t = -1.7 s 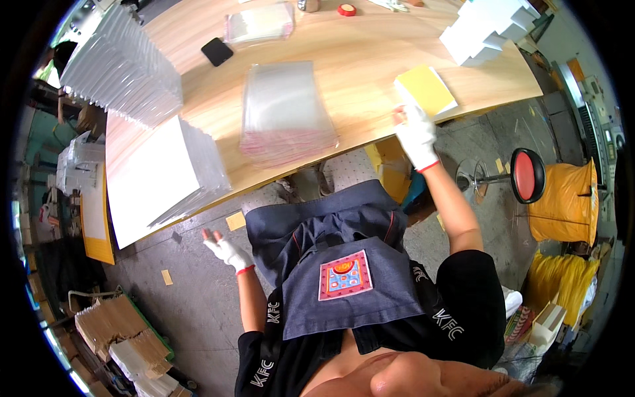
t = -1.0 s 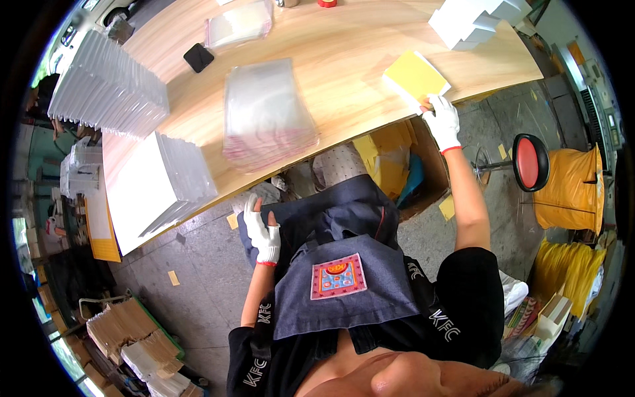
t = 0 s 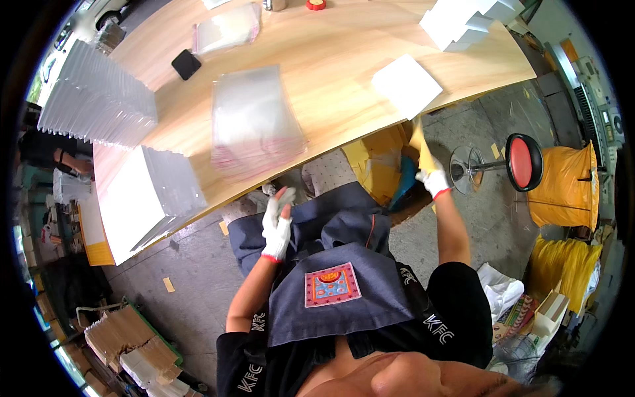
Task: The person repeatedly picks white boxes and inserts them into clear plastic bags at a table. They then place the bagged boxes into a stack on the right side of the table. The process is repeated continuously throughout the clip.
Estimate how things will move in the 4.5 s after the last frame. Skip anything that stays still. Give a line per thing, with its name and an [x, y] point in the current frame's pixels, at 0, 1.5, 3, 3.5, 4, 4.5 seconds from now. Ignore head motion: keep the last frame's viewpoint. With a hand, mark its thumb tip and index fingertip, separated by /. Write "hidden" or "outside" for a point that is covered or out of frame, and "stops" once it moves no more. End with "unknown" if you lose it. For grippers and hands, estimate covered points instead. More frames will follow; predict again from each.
flat white square box: [407, 85] [405, 88] [297, 179] [305, 150] stops
left hand: [289, 206]/[285, 190] [357, 174]/[363, 159] [256, 161]/[260, 150] [255, 162]/[256, 151] [260, 168]/[258, 167] [264, 168]/[257, 167]
right hand: [426, 155]/[421, 153] [419, 107]/[417, 115] [322, 182]/[316, 164] [330, 158]/[328, 143] stops

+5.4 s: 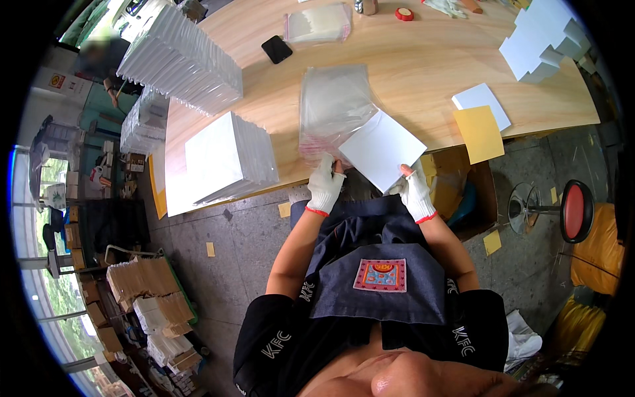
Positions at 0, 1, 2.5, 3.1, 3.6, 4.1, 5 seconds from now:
flat white square box: [382, 150] [354, 166] [371, 163] [358, 138] [356, 136] [357, 140] [364, 164]
clear plastic bag: [339, 119] [346, 141] [363, 152] [361, 148] [359, 146] [361, 151] [364, 164]
left hand: [338, 163]/[333, 162] [343, 176]/[346, 170] [365, 201]/[367, 197] [352, 191]/[354, 193] [343, 195]/[349, 197] [336, 195]/[340, 198] [335, 186]/[337, 188]
right hand: [403, 165]/[403, 150] [376, 179]/[375, 166] [381, 186]/[381, 180] [372, 171]/[366, 160] [355, 197]/[359, 193] [462, 201]/[466, 200] [397, 175]/[403, 178]

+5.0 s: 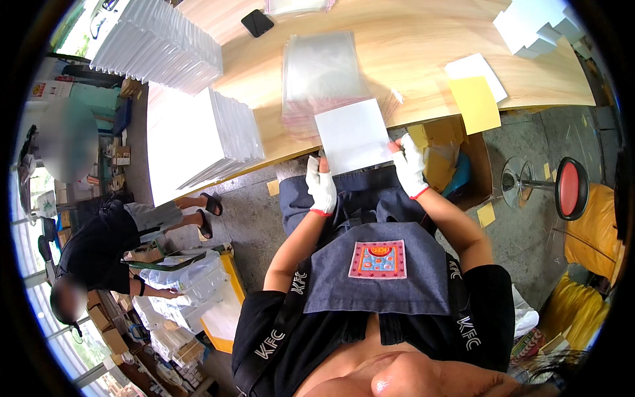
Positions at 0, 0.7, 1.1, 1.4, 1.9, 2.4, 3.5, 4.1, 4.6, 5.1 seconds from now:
yellow paper sheet: [475, 104] [475, 104] [475, 104] [475, 104] [457, 137] [442, 138] hidden hidden hidden hidden
flat white square box: [353, 136] [324, 133] [189, 135] stops
flat white square box: [476, 72] [476, 72] [476, 72] [476, 72] [476, 72] [476, 72] [470, 102] [371, 143] [378, 121] [380, 120]
clear plastic bag: [353, 136] [324, 133] [189, 135] stops
left hand: [323, 160]/[326, 162] [300, 173]/[293, 162] [172, 178]/[171, 172] [203, 210]/[193, 204] [356, 148]/[349, 127] [339, 125]/[340, 110] [333, 122]/[338, 110] [329, 126]/[330, 115] [325, 121]/[320, 116] [331, 129]/[326, 128]
right hand: [389, 146]/[395, 149] [373, 140]/[367, 136] [230, 132]/[245, 131] [367, 138]/[366, 146] [464, 151]/[463, 153] [497, 91]/[510, 97] [482, 121]/[482, 111] [399, 147]/[394, 125] [403, 134]/[400, 121] [405, 135]/[405, 117]

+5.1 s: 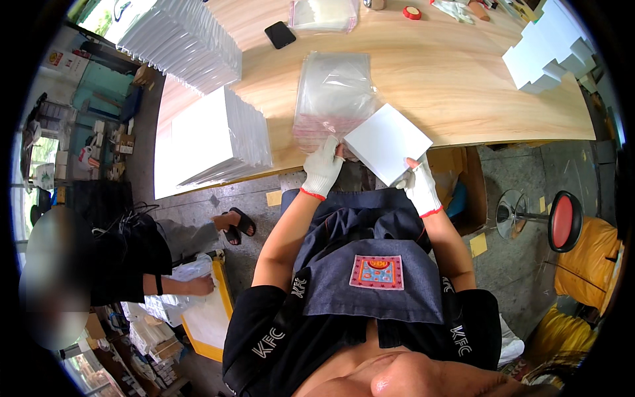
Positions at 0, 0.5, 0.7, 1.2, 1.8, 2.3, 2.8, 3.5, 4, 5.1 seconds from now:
flat white square box: [388, 143] [380, 146] [370, 154] [349, 165] [364, 159] [367, 155] [358, 125] [355, 124] [359, 128] [363, 152]
clear plastic bag: [335, 101] [335, 105] [338, 118] [343, 142] [356, 143] [363, 145] [361, 136] [358, 134] [361, 138] [362, 152]
left hand: [340, 147]/[335, 145] [340, 155]/[342, 156] [335, 167]/[335, 166] [335, 179]/[339, 172] [357, 187]/[360, 180] [360, 193]/[360, 189] [355, 185]/[360, 186] [336, 181]/[342, 182] [327, 181]/[328, 176] [327, 170]/[329, 169]
right hand: [409, 159]/[410, 142] [399, 163]/[398, 149] [391, 170]/[392, 155] [372, 178]/[374, 163] [382, 181]/[385, 168] [379, 179]/[378, 175] [371, 177]/[365, 175] [349, 186]/[351, 180] [455, 205]/[458, 205] [401, 157]/[395, 163]

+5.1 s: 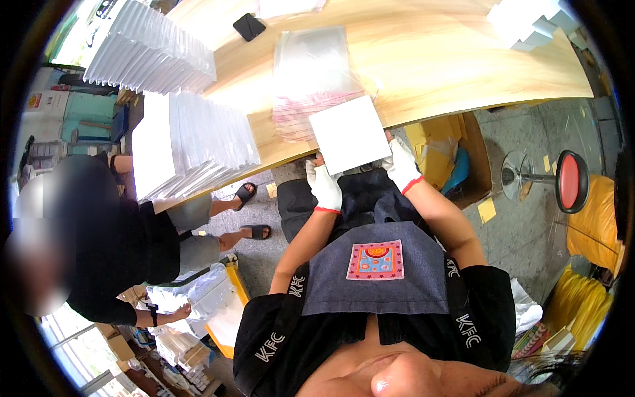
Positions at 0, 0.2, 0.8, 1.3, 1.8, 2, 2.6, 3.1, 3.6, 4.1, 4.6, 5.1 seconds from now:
flat white square box: [350, 134] [347, 135] [127, 150] [153, 151] stops
clear plastic bag: [350, 134] [347, 135] [127, 150] [153, 151] stops
tall staggered stack of white boxes: [528, 22] [528, 22] [528, 22] [528, 22] [528, 22] [528, 22] [528, 22] [513, 15] [508, 16] [519, 19] [525, 19] [507, 29]
left hand: [317, 158]/[320, 156] [323, 162]/[325, 160] [123, 195]/[120, 182] [146, 196]/[141, 173] [163, 236]/[137, 224] [274, 231]/[241, 210] [458, 73]/[457, 52] [486, 34]/[481, 16] [486, 27]/[483, 12] [473, 44]/[471, 26] [448, 64]/[447, 42] [429, 81]/[424, 60]
right hand: [392, 132]/[387, 140] [391, 133]/[386, 138] [191, 131]/[210, 135] [170, 82]/[175, 78] [225, 56]/[220, 52] [370, 53]/[364, 54] [507, 72]/[519, 71] [528, 55]/[536, 54] [528, 51]/[534, 54] [520, 68]/[527, 73] [500, 83]/[508, 84] [487, 104]/[497, 95]

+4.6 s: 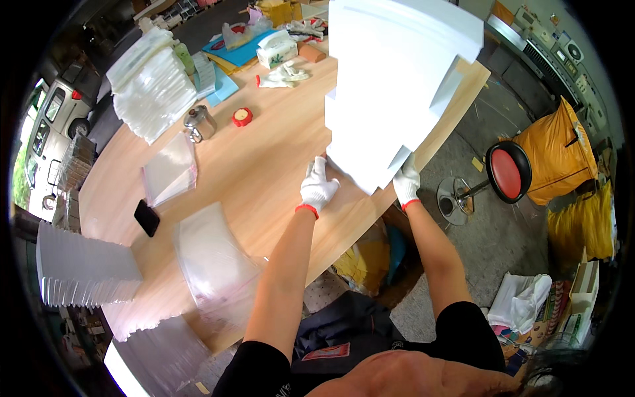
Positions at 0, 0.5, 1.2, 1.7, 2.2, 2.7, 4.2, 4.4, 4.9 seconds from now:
tall staggered stack of white boxes: [392, 89] [374, 117] [372, 171] stops
flat white square box: hidden [383, 35] [399, 35] [396, 31] [307, 282] [277, 314] [273, 284] [273, 287] [265, 314]
clear plastic bag: hidden [219, 269] [219, 269] [219, 269] [219, 269] [217, 257] [215, 268] [215, 269] [242, 284]
left hand: [334, 180]/[325, 156] [322, 211]/[309, 191] [315, 322]/[311, 302] [289, 336]/[286, 324] [245, 305]/[239, 291] [231, 297]/[230, 290] [245, 308]/[240, 306] [248, 311]/[246, 309] [267, 323]/[258, 319]
right hand: [394, 160]/[404, 154] [388, 197]/[395, 180] [490, 65]/[463, 95] [496, 26]/[472, 31] [397, 316]/[374, 247] [304, 312]/[287, 291] [298, 291]/[293, 268] [296, 294]/[293, 272] [290, 322]/[285, 305]

